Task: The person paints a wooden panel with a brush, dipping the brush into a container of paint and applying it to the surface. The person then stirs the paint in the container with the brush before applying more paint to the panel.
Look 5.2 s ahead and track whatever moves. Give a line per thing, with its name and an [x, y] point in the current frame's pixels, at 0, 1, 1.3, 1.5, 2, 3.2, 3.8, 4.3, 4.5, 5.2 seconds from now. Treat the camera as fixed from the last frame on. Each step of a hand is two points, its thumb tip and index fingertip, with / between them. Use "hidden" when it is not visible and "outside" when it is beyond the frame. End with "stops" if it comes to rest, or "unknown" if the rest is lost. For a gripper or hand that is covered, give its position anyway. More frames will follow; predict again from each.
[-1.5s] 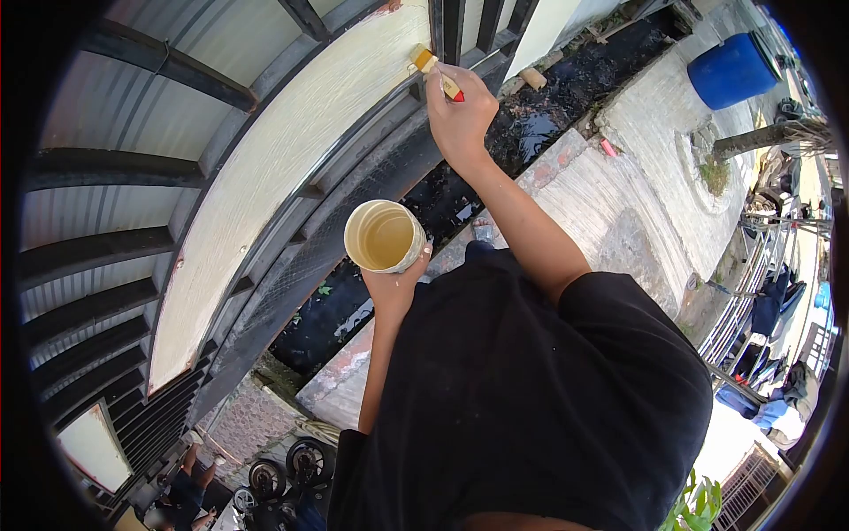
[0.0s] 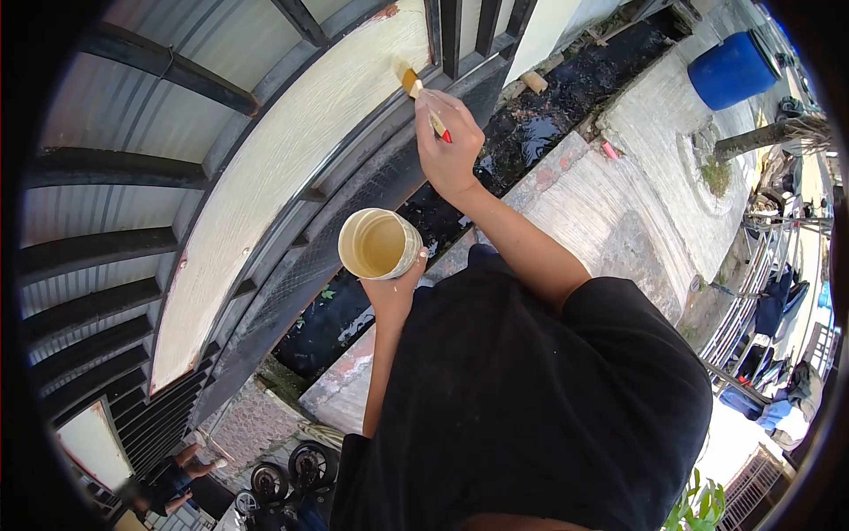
wooden paintbrush with red tip: [423, 101] [333, 161] [376, 128] [337, 167] [345, 158] [381, 145] [419, 107] [373, 144] [449, 95] [442, 93]
cream plastic paint container: [381, 244] [364, 265] [353, 278] [338, 289] [326, 301] [353, 284] [351, 281] [359, 279] [363, 283] [370, 278]
left hand: [423, 251]/[393, 230] [412, 262]/[380, 246] [395, 274]/[362, 260] [380, 282]/[346, 269] [366, 298]/[334, 284] [396, 281]/[361, 264] [395, 279]/[364, 264] [403, 278]/[373, 262] [405, 281]/[374, 264] [414, 278]/[379, 258]
right hand: [421, 105]/[424, 92] [346, 177]/[341, 168] [378, 136]/[375, 125] [348, 178]/[343, 169] [354, 167]/[345, 157] [378, 145]/[375, 136] [415, 111]/[415, 102] [381, 146]/[375, 135] [447, 101]/[445, 91] [445, 96]/[443, 90]

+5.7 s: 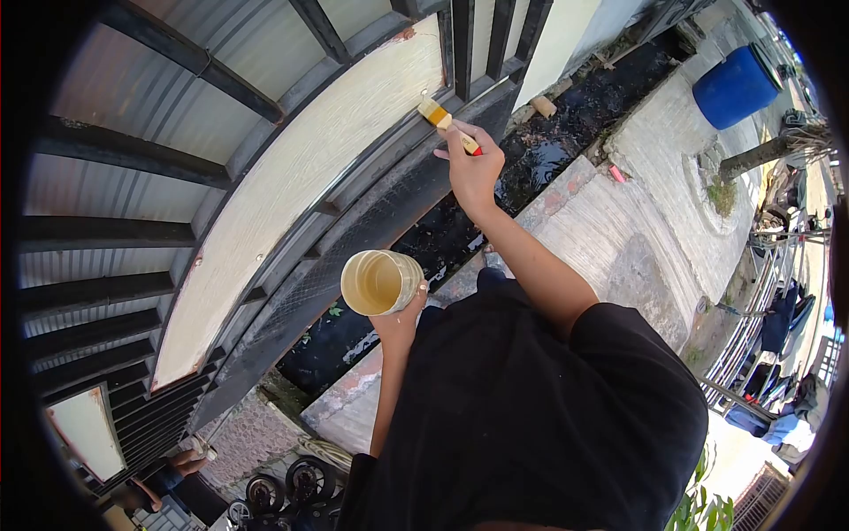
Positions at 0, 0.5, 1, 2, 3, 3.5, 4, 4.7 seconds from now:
wooden paintbrush with red tip: [450, 127] [488, 129] [467, 100] [462, 100] [458, 99] [451, 90] [449, 97] [467, 111]
cream plastic paint container: [381, 283] [402, 264] [409, 265] [407, 264] [404, 265] [402, 267] [395, 266] [395, 264]
left hand: [423, 281]/[393, 266] [438, 275]/[416, 257] [444, 281]/[406, 257] [443, 278]/[407, 254] [443, 277]/[416, 257] [442, 278]/[418, 260] [436, 277]/[412, 257] [437, 276]/[410, 254]
right hand: [451, 128]/[450, 122] [493, 128]/[492, 126] [471, 100]/[474, 102] [457, 96]/[466, 100] [457, 92]/[462, 95] [444, 90]/[451, 85] [443, 97]/[449, 93] [469, 109]/[473, 115]

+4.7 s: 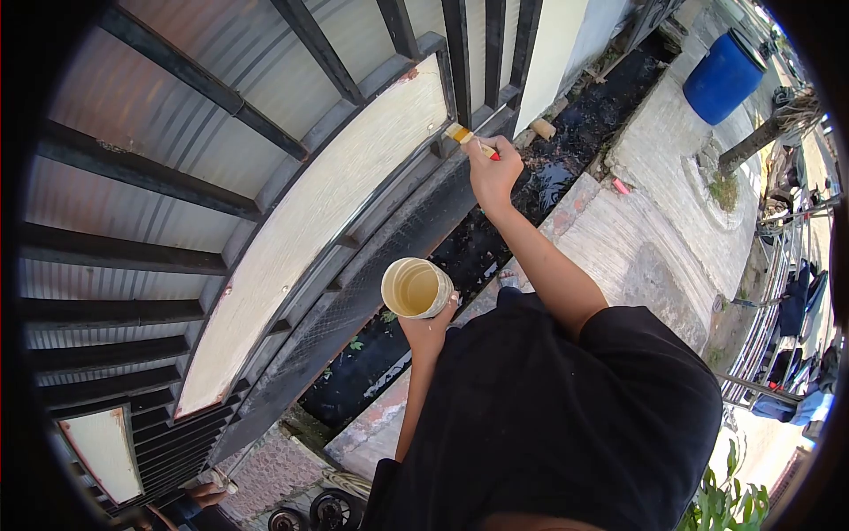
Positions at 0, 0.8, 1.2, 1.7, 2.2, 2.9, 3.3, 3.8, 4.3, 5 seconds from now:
wooden paintbrush with red tip: [471, 141] [463, 130] [464, 132] [466, 129] [461, 130] [459, 126] [464, 143] [453, 143] [452, 148] [423, 181]
cream plastic paint container: [417, 288] [420, 289] [421, 289] [417, 290] [415, 289] [414, 290] [415, 288] [415, 290] [412, 291] [395, 313]
left hand: [456, 296]/[430, 278] [458, 298]/[430, 277] [459, 297]/[430, 276] [458, 296]/[430, 276] [457, 295]/[430, 277] [453, 296]/[426, 278] [453, 294]/[428, 275] [452, 297]/[427, 279] [454, 297]/[427, 280] [432, 311]/[407, 301]
right hand: [473, 139]/[477, 144] [467, 129]/[468, 134] [468, 131]/[469, 137] [469, 126]/[470, 133] [459, 129]/[466, 130] [454, 129]/[457, 126] [460, 143]/[468, 142] [458, 141]/[459, 146] [448, 152]/[452, 153] [421, 185]/[429, 181]

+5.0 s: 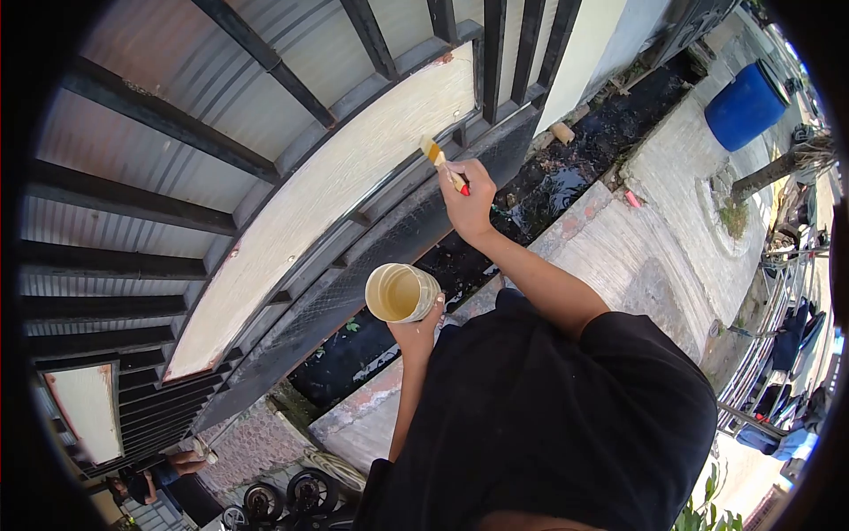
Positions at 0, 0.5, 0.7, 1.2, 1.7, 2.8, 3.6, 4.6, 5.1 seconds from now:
wooden paintbrush with red tip: [444, 165] [397, 196] [450, 161] [413, 196] [424, 184] [439, 161] [381, 213] [401, 194] [410, 189]
cream plastic paint container: [402, 293] [367, 318] [358, 329] [357, 330] [355, 331] [361, 333] [372, 312] [409, 287] [432, 290]
left hand: [439, 296]/[414, 283] [404, 321]/[381, 308] [392, 333]/[369, 318] [389, 335]/[372, 323] [389, 336]/[369, 321] [395, 337]/[369, 317] [410, 312]/[386, 298] [449, 286]/[421, 274] [473, 284]/[448, 276]
right hand: [443, 168]/[451, 166] [402, 206]/[405, 201] [449, 167]/[455, 165] [410, 198]/[415, 200] [421, 185]/[421, 188] [437, 164]/[442, 164] [387, 223]/[386, 219] [408, 206]/[408, 199] [417, 200]/[417, 192]

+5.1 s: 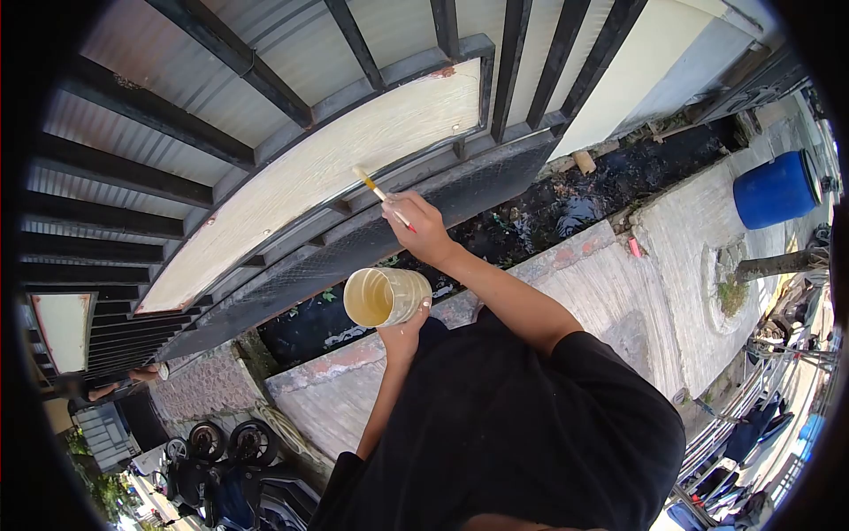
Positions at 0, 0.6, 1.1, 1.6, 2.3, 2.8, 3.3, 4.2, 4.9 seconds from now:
wooden paintbrush with red tip: [383, 198] [450, 166] [441, 178] [378, 256] [412, 374] [407, 346] [392, 355] [384, 373] [395, 369]
cream plastic paint container: [386, 297] [372, 325] [345, 361] [360, 355] [400, 321] [407, 323] [399, 336] [389, 348] [399, 348]
left hand: [426, 302]/[405, 287] [411, 334]/[385, 317] [386, 379]/[362, 354] [390, 378]/[352, 346] [420, 343]/[373, 313] [427, 326]/[367, 308] [412, 333]/[358, 322] [399, 342]/[347, 333] [407, 340]/[357, 330]
right hand: [388, 209]/[388, 202] [445, 174]/[449, 170] [434, 180]/[440, 178] [379, 254]/[381, 246] [409, 368]/[419, 362] [401, 350]/[408, 336] [386, 357]/[401, 351] [375, 376]/[390, 370] [386, 370]/[400, 364]

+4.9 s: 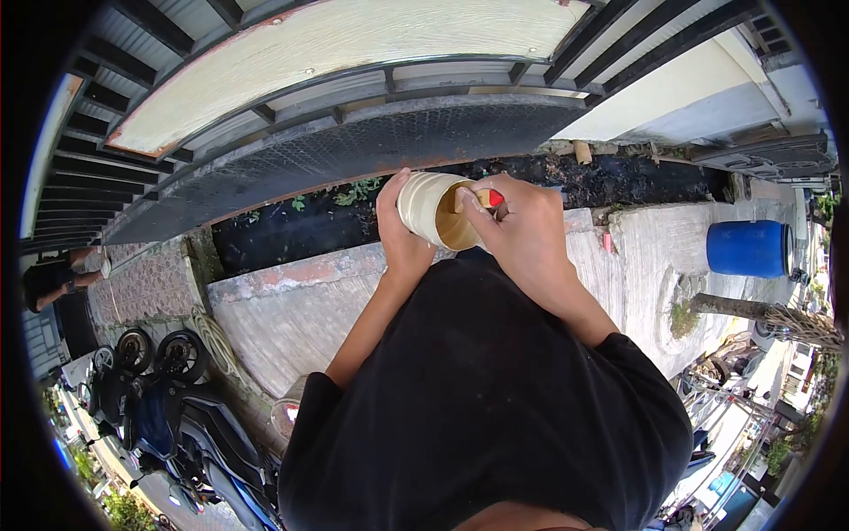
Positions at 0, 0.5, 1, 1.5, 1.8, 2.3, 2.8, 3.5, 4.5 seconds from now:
wooden paintbrush with red tip: [474, 199] [451, 212] [464, 215] [504, 196] [507, 196] [479, 193] [461, 196] [467, 188] [504, 165]
cream plastic paint container: [439, 211] [427, 213] [433, 217] [448, 205] [453, 205] [456, 199] [447, 191] [448, 186] [458, 174]
left hand: [445, 208]/[402, 175] [430, 214]/[381, 186] [436, 214]/[390, 188] [456, 217]/[405, 179] [461, 217]/[411, 177] [467, 208]/[425, 157] [466, 201]/[420, 139] [466, 194]/[422, 137] [473, 198]/[418, 145]
right hand: [465, 196]/[479, 196] [442, 209]/[455, 204] [457, 210]/[470, 210] [519, 172]/[523, 186] [520, 188]/[519, 188] [490, 203]/[495, 185] [493, 201]/[490, 188] [490, 197]/[490, 181] [507, 166]/[513, 156]

